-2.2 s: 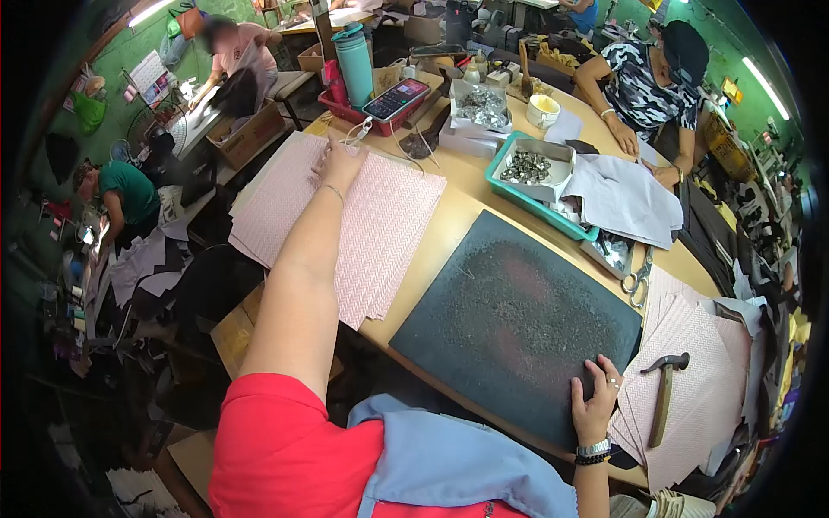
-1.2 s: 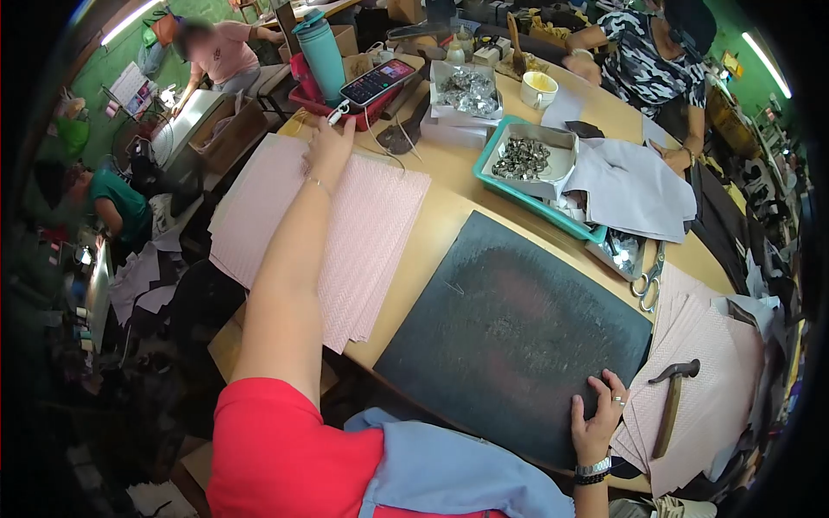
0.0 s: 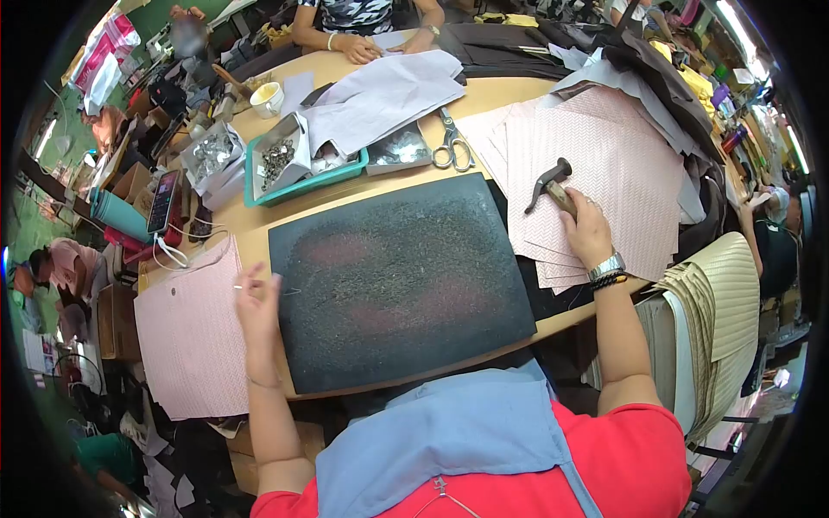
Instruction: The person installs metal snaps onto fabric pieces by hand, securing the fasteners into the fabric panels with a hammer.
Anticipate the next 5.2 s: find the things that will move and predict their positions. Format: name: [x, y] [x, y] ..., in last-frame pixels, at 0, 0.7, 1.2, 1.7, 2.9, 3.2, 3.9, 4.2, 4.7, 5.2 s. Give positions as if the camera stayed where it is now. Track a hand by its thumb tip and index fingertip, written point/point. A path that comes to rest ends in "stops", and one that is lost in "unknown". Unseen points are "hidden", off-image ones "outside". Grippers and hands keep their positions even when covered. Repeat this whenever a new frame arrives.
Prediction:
hammer with wooden handle: [562, 197] [434, 195] [434, 195] [491, 158] [541, 184] stops
pink woven fabric panel: [602, 181] [597, 176] [407, 287] [389, 294] stops
small metal snap: hidden hidden hidden hidden hidden [271, 167] [370, 238] [381, 248] stops
left hand: [274, 280]/[261, 266] [388, 314]/[378, 300] [334, 317]/[341, 291] [293, 320]/[271, 300] [276, 172]/[274, 171] [270, 168]/[271, 168] [360, 239]/[356, 226] [378, 254]/[370, 234] [376, 252]/[368, 234] [372, 252]/[362, 233]
right hand: [560, 215]/[568, 191] [552, 192]/[563, 174] [457, 289]/[444, 255] [476, 169]/[497, 141] [437, 261]/[437, 236] [438, 260]/[437, 236] [399, 264]/[386, 245] [393, 256]/[380, 234] [390, 258]/[379, 233] [389, 261]/[378, 250]

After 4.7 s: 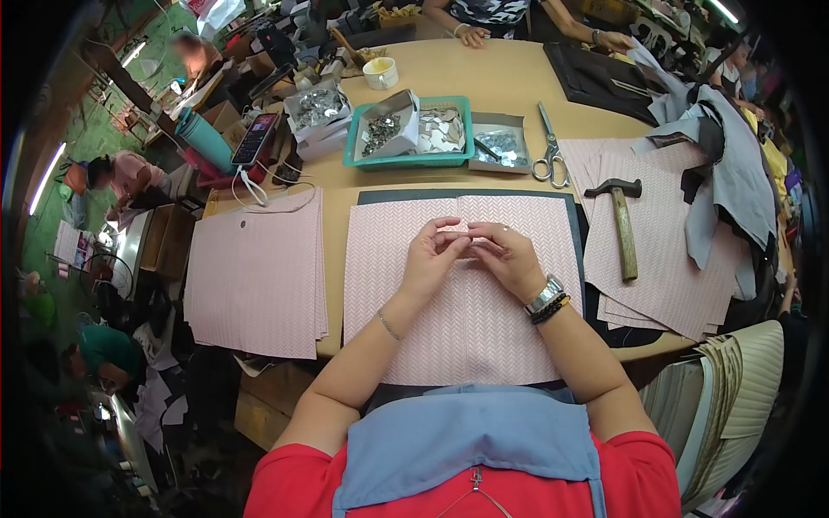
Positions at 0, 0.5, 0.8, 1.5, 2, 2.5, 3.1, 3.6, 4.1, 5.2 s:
pink woven fabric panel: [460, 289] [460, 289] [460, 289] [460, 288] [459, 288] [463, 309] [460, 310] [457, 310] [458, 311] [462, 314]
small metal snap: [469, 238] [466, 240] [466, 240] [463, 207] [457, 209] [463, 286] hidden hidden hidden hidden
small white backing patch: hidden hidden hidden hidden hidden hidden hidden [457, 126] [461, 200] [467, 280]
left hand: [464, 240]/[459, 222] [460, 239]/[453, 219] [460, 233]/[454, 213] [453, 200]/[446, 203] [455, 203]/[449, 205] [455, 292]/[457, 282] [468, 283]/[463, 281] [468, 283]/[463, 280] [465, 278]/[463, 267] [460, 279]/[455, 264]
right hand: [475, 250]/[472, 223] [474, 251]/[468, 238] [473, 244]/[469, 231] [469, 215]/[469, 206] [463, 216]/[464, 205] [479, 293]/[475, 286] [460, 135]/[461, 133] [459, 131]/[456, 128] [467, 195]/[466, 189] [475, 278]/[478, 274]

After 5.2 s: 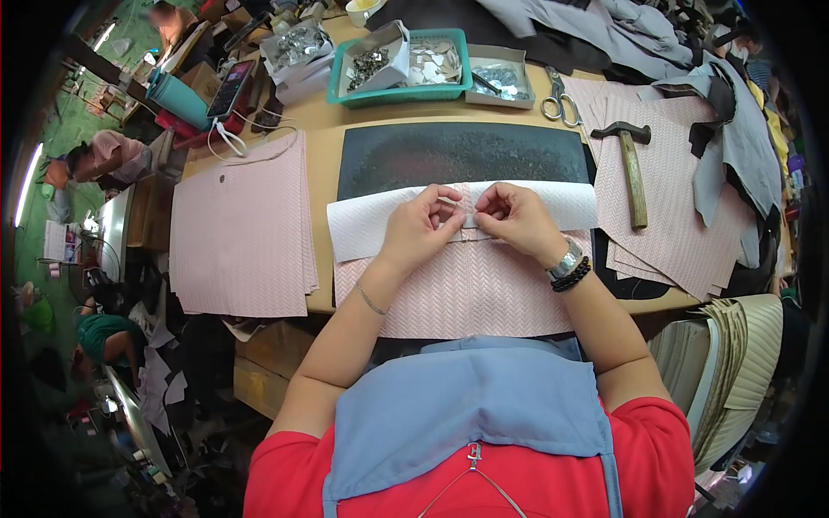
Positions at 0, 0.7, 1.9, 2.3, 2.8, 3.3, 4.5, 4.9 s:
hammer with wooden handle: [631, 167] [631, 167] [631, 167] [631, 167] [631, 167] [631, 167] [618, 166] [534, 226]
small metal washer: hidden hidden hidden [517, 84] [473, 195] [468, 220] stops
left hand: [460, 220]/[454, 203] [461, 219]/[454, 202] [466, 227]/[462, 223] [467, 226]/[463, 222] [466, 228]/[461, 212] [465, 229]/[465, 214] stops
right hand: [478, 218]/[481, 214] [478, 225]/[482, 216] [510, 98]/[512, 93] [518, 87]/[519, 84] [485, 193]/[487, 189] [476, 221]/[478, 214] [613, 202]/[607, 189] [543, 268]/[540, 248]

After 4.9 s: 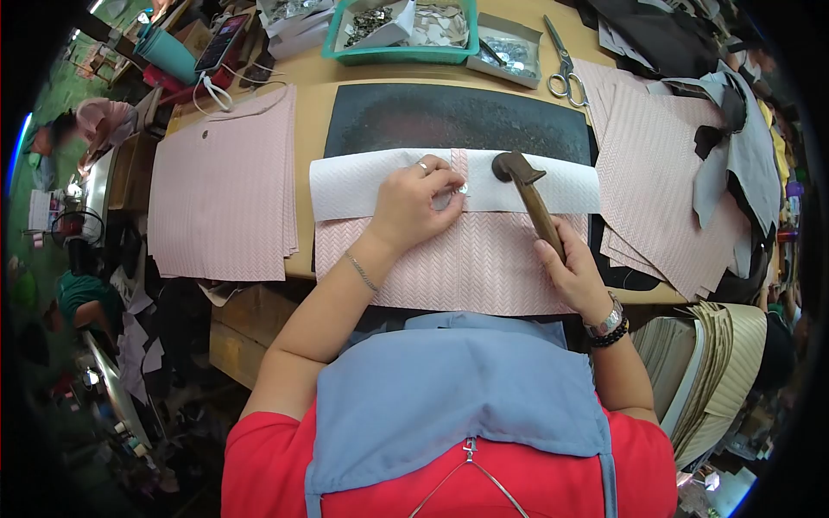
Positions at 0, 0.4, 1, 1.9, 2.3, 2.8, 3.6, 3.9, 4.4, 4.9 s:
hammer with wooden handle: [532, 201] [534, 202] [521, 215] [524, 207] [487, 198] [533, 209] [640, 186] stops
pink woven fabric panel: [453, 232] [453, 231] [452, 231] [450, 232] [449, 233] [447, 229] [320, 183] [220, 200] [224, 189] [229, 180]
small metal snap: hidden hidden hidden hidden hidden hidden [351, 87] [205, 137] [212, 122] [212, 122]
left hand: [458, 197]/[457, 186] [457, 198]/[460, 187] [454, 196]/[451, 190] [451, 198]/[446, 191] [460, 210]/[440, 148] [426, 209]/[417, 145] [209, 188]/[216, 175] [182, 205]/[145, 199] [220, 182]/[180, 190] [227, 83]/[190, 74]
right hand: [538, 246]/[536, 225] [537, 248]/[537, 226] [531, 260]/[539, 205] [528, 251]/[527, 197] [525, 243]/[494, 191] [550, 255]/[551, 201] [591, 202]/[595, 177] [535, 214]/[536, 189] stops

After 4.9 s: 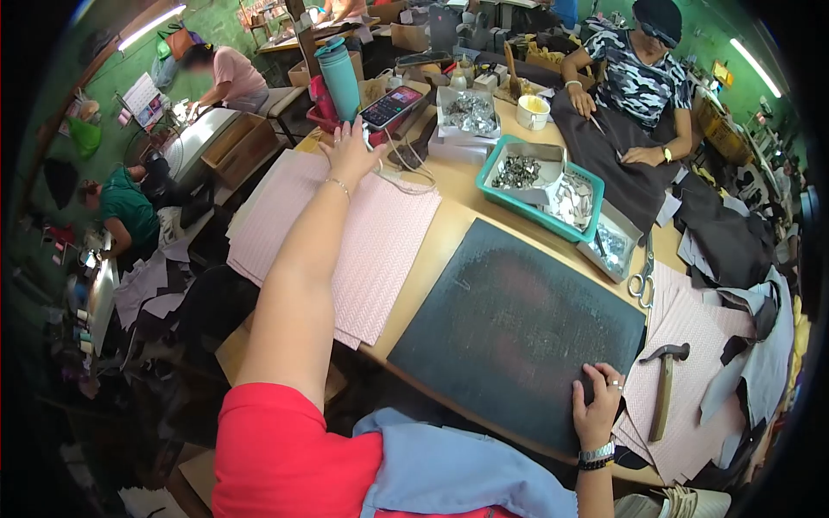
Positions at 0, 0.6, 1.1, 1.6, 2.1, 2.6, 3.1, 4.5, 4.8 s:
smartphone: [391, 106] [397, 103] [379, 35] [345, 99] [388, 87] [361, 115] stops
white charging cable: [387, 149] [387, 149] [396, 119] [394, 131] [410, 142] [406, 145] [401, 150] stops
pink woven fabric panel: [693, 383] [693, 383] [693, 383] [693, 383] [693, 383] [693, 383] [693, 383] [526, 348] [518, 345]
left hand: [383, 150]/[356, 117] [397, 128]/[374, 102] [406, 44]/[353, 23] [366, 76]/[353, 103] [374, 75]/[379, 93] [451, 172]/[432, 151] [505, 371]/[516, 349] [440, 325]/[442, 306] [440, 337]/[440, 312]
right hand: [577, 387]/[588, 370] [578, 389]/[589, 370] [577, 391]/[589, 373] [580, 391]/[590, 373] [576, 389]/[587, 371] [639, 379]/[653, 367] [628, 404]/[640, 390] [639, 315]/[649, 301] [558, 196]/[561, 190]

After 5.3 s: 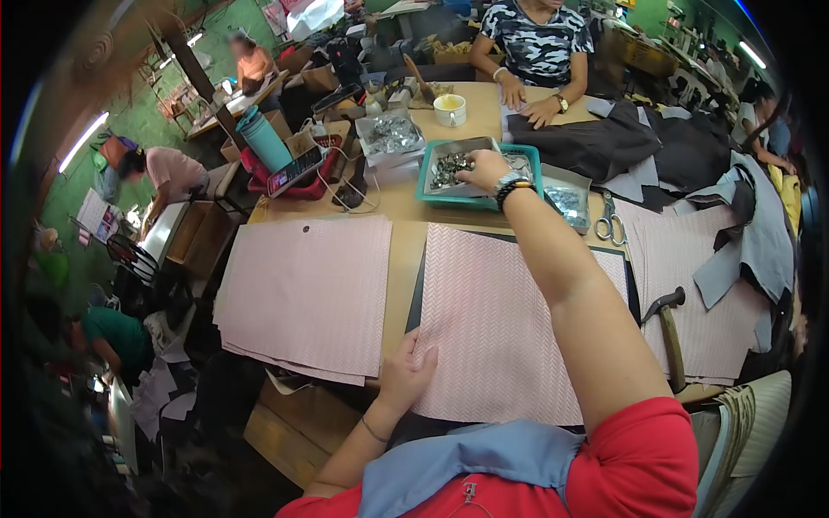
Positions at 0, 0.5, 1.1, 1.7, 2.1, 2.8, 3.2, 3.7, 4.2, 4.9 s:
white box of metal snaps: [457, 168] [457, 168] [457, 168] [457, 168] [457, 168] [486, 161] [602, 199] [610, 215] [601, 205] [610, 209]
metal scissors: [609, 219] [609, 219] [609, 219] [609, 219] [608, 217] [661, 244] hidden hidden hidden [666, 248]
left hand: [435, 350]/[423, 326] [435, 349]/[424, 326] [434, 349]/[423, 323] outside [598, 483]/[670, 400] [485, 180]/[488, 174] [606, 237]/[608, 232] [513, 217]/[514, 204] [503, 220]/[508, 211] [532, 284]/[519, 249]
right hand: [455, 179]/[469, 164] [454, 185]/[460, 175] [476, 188]/[480, 183] [525, 186]/[526, 181] [604, 229]/[618, 229] [660, 249]/[671, 252] [623, 212]/[626, 231] [639, 228]/[639, 235] [628, 207]/[634, 208] [597, 279]/[596, 280]

